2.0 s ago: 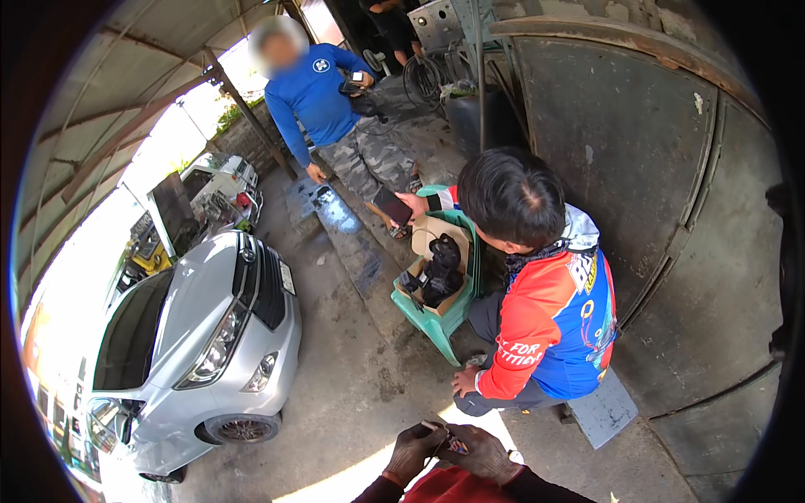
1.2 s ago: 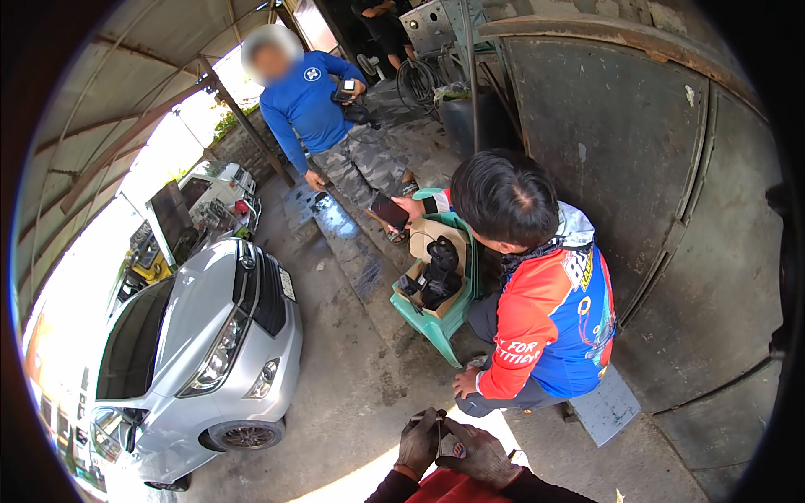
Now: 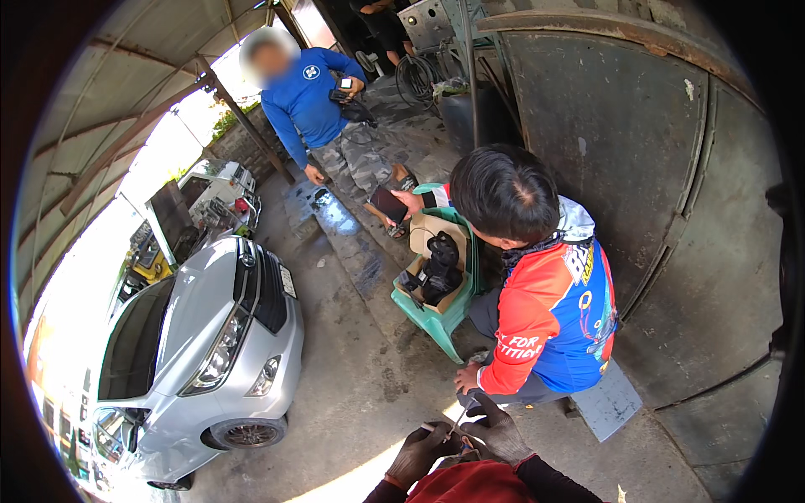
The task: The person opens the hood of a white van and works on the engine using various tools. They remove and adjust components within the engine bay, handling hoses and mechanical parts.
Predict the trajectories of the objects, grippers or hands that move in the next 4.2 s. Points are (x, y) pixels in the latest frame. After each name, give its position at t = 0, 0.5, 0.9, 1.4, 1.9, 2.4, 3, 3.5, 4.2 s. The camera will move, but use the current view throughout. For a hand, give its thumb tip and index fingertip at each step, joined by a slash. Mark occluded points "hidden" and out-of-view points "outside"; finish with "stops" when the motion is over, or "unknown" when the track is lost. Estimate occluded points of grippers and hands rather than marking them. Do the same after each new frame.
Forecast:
small T-handle socket wrench: (453, 428) (453, 429) (445, 430) (442, 432) (442, 437) (451, 427) (450, 432) (440, 430) (437, 434)
left hand: (441, 426)/(452, 431) (439, 432)/(451, 429) (447, 430)/(455, 426) (444, 422)/(448, 421) (442, 422)/(445, 420) (440, 426)/(449, 428) (442, 432)/(449, 430) (440, 429)/(446, 426) (432, 424)/(436, 421)
right hand: (463, 429)/(476, 398) (470, 423)/(471, 408) (459, 438)/(452, 429) (436, 461)/(445, 420) (432, 466)/(445, 425) (446, 445)/(462, 410) (460, 425)/(457, 413) (449, 437)/(447, 427) (428, 464)/(446, 412)

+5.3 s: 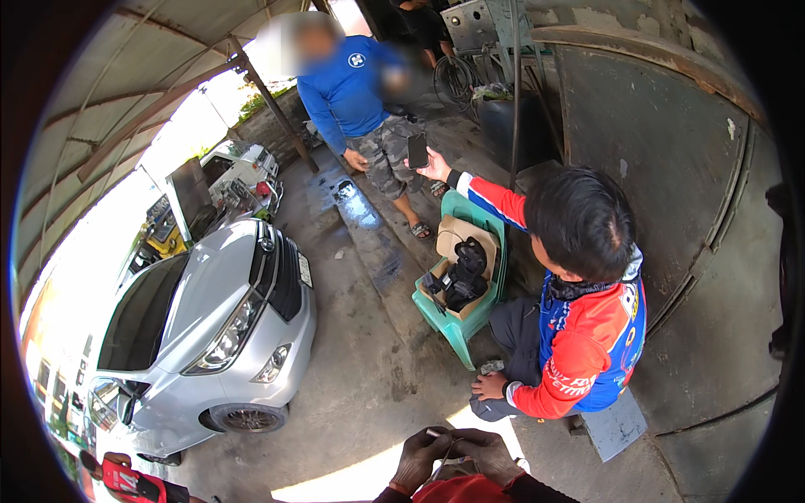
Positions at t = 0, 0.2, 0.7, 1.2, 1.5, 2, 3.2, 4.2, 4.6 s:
small T-handle socket wrench: (443, 439) (430, 442) (364, 362) (325, 307) (311, 283) hidden (280, 188) (280, 169) (277, 158)
left hand: (445, 436)/(450, 436) (431, 429)/(438, 430) (347, 381)/(355, 382) (317, 329)/(321, 331) (307, 279)/(312, 282) (301, 225)/(304, 228) (276, 188)/(279, 190) (277, 168)/(278, 169) (276, 158)/(278, 160)
right hand: (457, 444)/(450, 435) (444, 442)/(437, 434) (354, 393)/(352, 383) (312, 351)/(320, 325) (313, 293)/(316, 283) (302, 235)/(306, 231) (278, 191)/(279, 191) (278, 171)/(279, 172) (275, 158)/(276, 159)

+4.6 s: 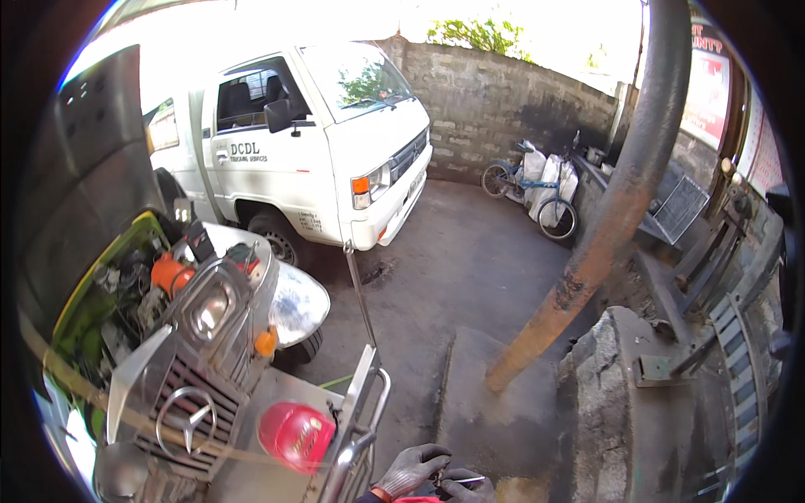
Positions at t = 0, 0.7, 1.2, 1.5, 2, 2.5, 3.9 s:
small T-handle socket wrench: (455, 479) (431, 246) (474, 184) (478, 171) (460, 141) hidden (347, 112)
left hand: (447, 459)/(448, 457) (418, 239)/(420, 241) (467, 179)/(467, 183) (475, 167)/(474, 171) (449, 150)/(447, 154) (441, 129)/(438, 130) (353, 111)/(350, 113)
right hand: (443, 482)/(441, 475) (430, 245)/(425, 249) (468, 183)/(466, 183) (476, 170)/(474, 172) (459, 141)/(457, 142) (449, 129)/(448, 130) (347, 112)/(346, 113)

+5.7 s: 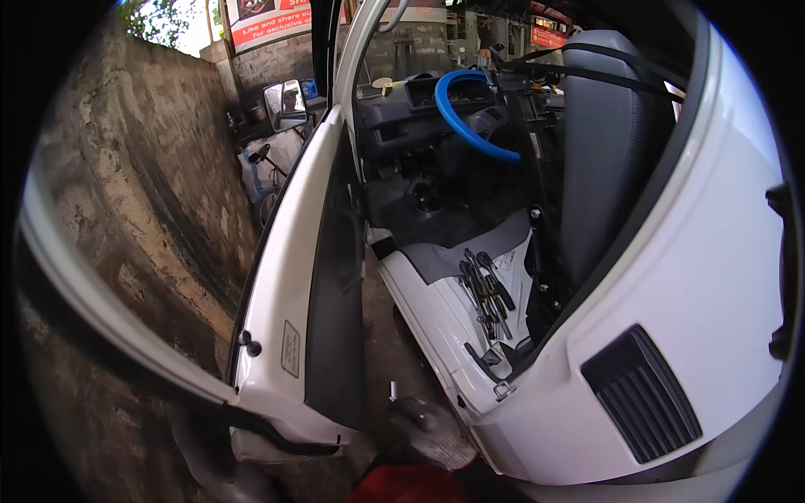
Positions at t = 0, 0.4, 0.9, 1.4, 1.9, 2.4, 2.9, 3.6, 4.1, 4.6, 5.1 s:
small T-handle socket wrench: (394, 394) (363, 354) (428, 337) (496, 333) (538, 369) (533, 403) (537, 413) (537, 424) (534, 422) (535, 433) hidden
white van driver's door: (314, 270) (288, 275) (398, 210) stops
left hand: (222, 415)/(195, 388) (160, 396)/(132, 380) (405, 273)/(403, 259) (494, 325)/(499, 334) (524, 370)/(545, 369) (523, 409)/(534, 406) (519, 414)/(529, 421) (538, 419)/(530, 423) (535, 423)/(531, 432) (531, 430)/(532, 435) (542, 437)/(534, 449)
right hand: (398, 426)/(394, 412) (358, 372)/(358, 367) (420, 341)/(418, 336) (485, 336)/(486, 337) (527, 362)/(532, 369) (522, 398)/(530, 401) (525, 415)/(531, 419) (520, 427)/(531, 439) (529, 418)/(543, 423) (543, 430)/(542, 435) (524, 438)/(528, 444)

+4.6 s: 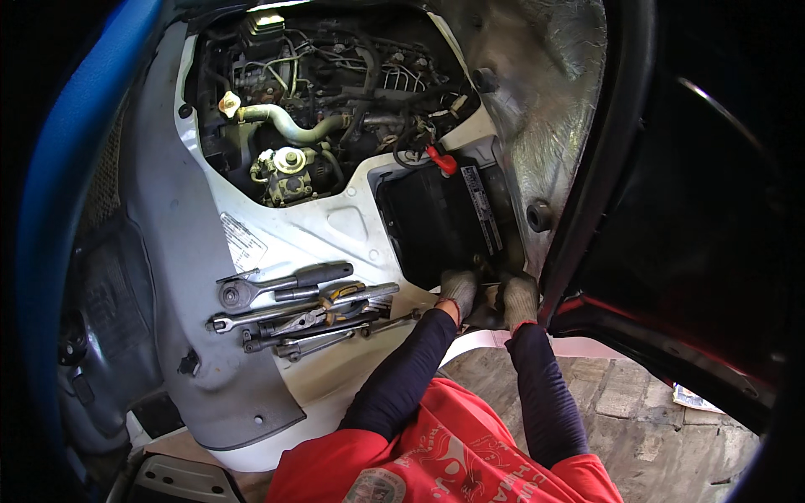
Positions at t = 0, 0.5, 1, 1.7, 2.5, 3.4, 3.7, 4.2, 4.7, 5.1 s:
right hand: (499, 276)/(497, 276) (488, 292)/(491, 287) (464, 270)/(473, 266) (483, 285)/(486, 264) (469, 273)/(470, 268) (461, 274)/(463, 268) (436, 272)/(438, 271) (490, 293)/(490, 284) (487, 297)/(495, 293) (489, 296)/(497, 297)

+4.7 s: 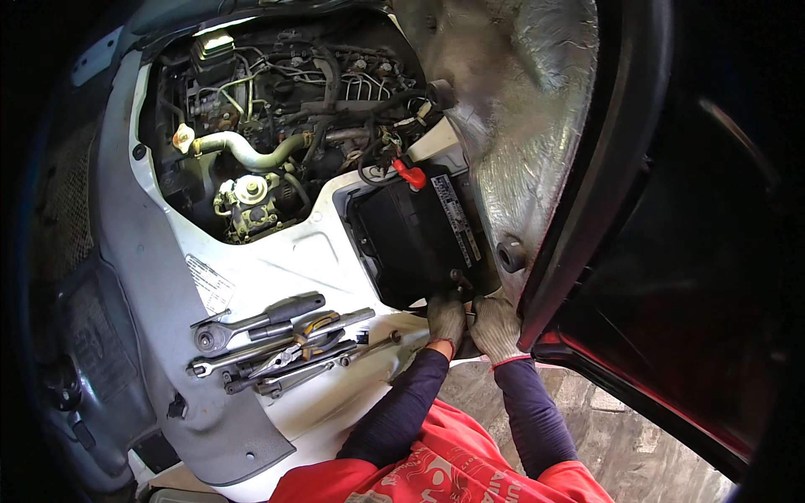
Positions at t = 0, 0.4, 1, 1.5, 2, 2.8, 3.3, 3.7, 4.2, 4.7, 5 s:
small T-handle socket wrench: (467, 298) (458, 297) (444, 296) (432, 295) (257, 308) (225, 332) (219, 328) stops
black battery cable with terminal clamp: (458, 277) (458, 277) (458, 276) (459, 276) (457, 272) (455, 289) (458, 275) (458, 273) (455, 297) (434, 300) (443, 297)
left hand: (456, 288)/(458, 289) (461, 284)/(452, 284) (431, 294)/(447, 285) (442, 296)/(440, 293) (248, 293)/(241, 281) (211, 321)/(208, 305) (189, 338)/(177, 321) (179, 342)/(170, 323) (208, 343)/(201, 327) (178, 373)/(175, 363) (175, 328)/(168, 311)
right hand: (469, 310)/(477, 305) (471, 307)/(479, 307) (415, 279)/(412, 271) (474, 297)/(469, 289) (456, 272)/(464, 272) (456, 292)/(461, 292) (451, 285)/(455, 276) (450, 285)/(454, 274) (449, 297)/(461, 296) (429, 296)/(435, 282) (440, 297)/(449, 297)

